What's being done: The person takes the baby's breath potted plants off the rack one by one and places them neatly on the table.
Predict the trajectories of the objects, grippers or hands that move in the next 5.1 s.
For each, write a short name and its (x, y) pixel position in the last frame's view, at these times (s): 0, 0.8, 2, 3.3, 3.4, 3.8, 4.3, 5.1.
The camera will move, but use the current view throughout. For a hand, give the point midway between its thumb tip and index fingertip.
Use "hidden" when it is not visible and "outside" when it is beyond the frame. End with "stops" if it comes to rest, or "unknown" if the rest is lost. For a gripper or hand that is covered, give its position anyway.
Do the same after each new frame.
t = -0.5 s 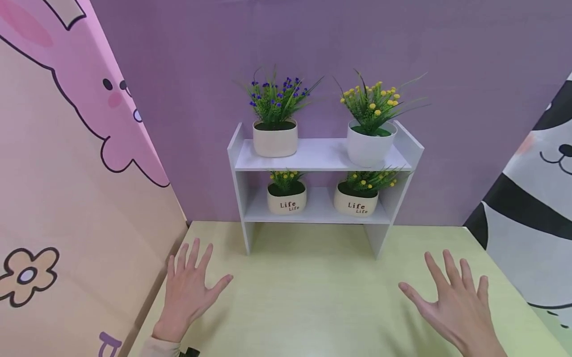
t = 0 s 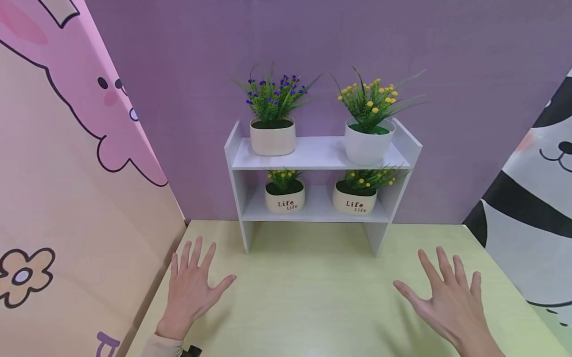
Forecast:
left hand: (238, 257) (242, 255) (251, 234) (255, 215) stops
right hand: (415, 263) (414, 253) (423, 212) (418, 176) (417, 174) (413, 164) (403, 147) (390, 135)

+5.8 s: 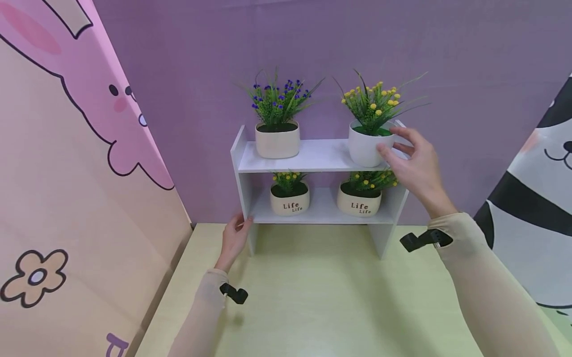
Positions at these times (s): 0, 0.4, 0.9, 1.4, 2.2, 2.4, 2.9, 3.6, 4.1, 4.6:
yellow-flowered plant in round white pot: (372, 128) (372, 129) (372, 130) (369, 133) (365, 137) (363, 138) (358, 142) (343, 158) (333, 171) (318, 182)
right hand: (390, 138) (392, 139) (393, 143) (391, 147) (387, 153) (385, 155) (381, 159) (368, 173) (358, 185) (345, 196)

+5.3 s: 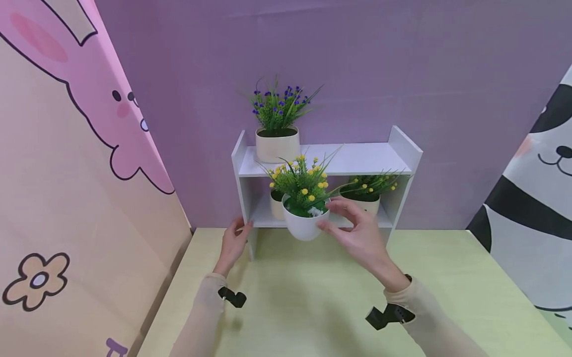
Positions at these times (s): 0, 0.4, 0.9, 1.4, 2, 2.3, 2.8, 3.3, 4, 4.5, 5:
yellow-flowered plant in round white pot: (304, 201) (295, 215) (288, 228) (282, 239) (277, 253) (272, 262) (271, 270) (271, 275) (269, 279) stops
right hand: (332, 213) (323, 225) (316, 238) (309, 249) (303, 263) (297, 271) (295, 280) (293, 282) stops

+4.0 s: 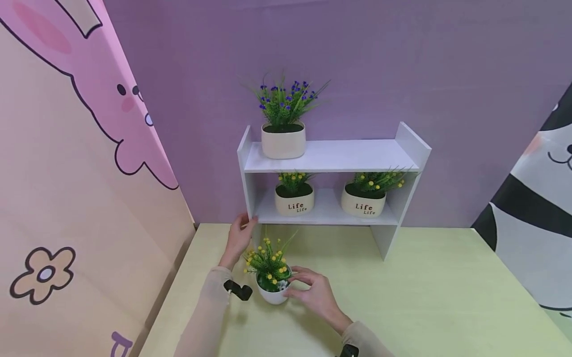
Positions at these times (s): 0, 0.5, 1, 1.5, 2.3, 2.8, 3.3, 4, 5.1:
right hand: (296, 283) (296, 284) (297, 282) (298, 277) (302, 263) (306, 253) (309, 243) (319, 227) (331, 206)

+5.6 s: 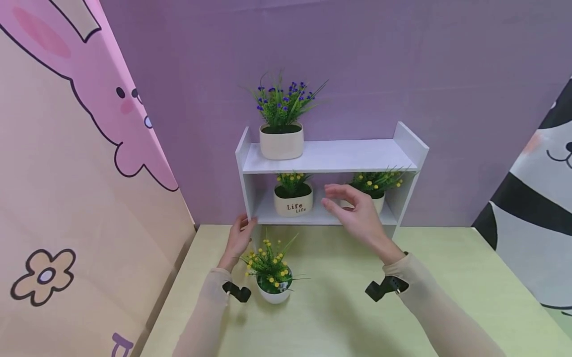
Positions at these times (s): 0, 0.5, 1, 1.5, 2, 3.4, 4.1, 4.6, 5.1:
right hand: (332, 195) (333, 186) (330, 178) (333, 170) (327, 164) (314, 142) (306, 137) stops

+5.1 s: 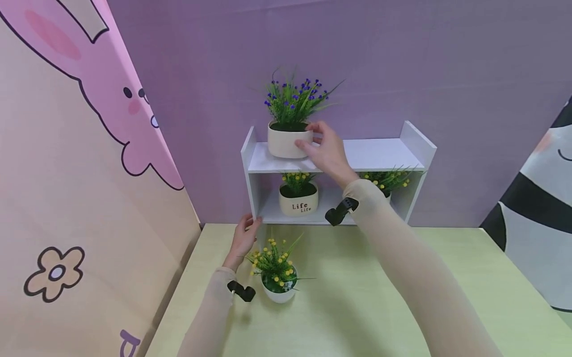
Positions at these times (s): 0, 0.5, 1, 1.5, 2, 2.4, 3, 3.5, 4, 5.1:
purple-flowered plant in oval cream pot: (290, 120) (292, 116) (294, 118) (298, 119) (300, 122) (303, 123) (308, 127) (310, 132) (312, 138) (317, 161)
right hand: (312, 138) (315, 135) (317, 137) (322, 139) (325, 142) (328, 145) (333, 149) (335, 153) (337, 158) (342, 180)

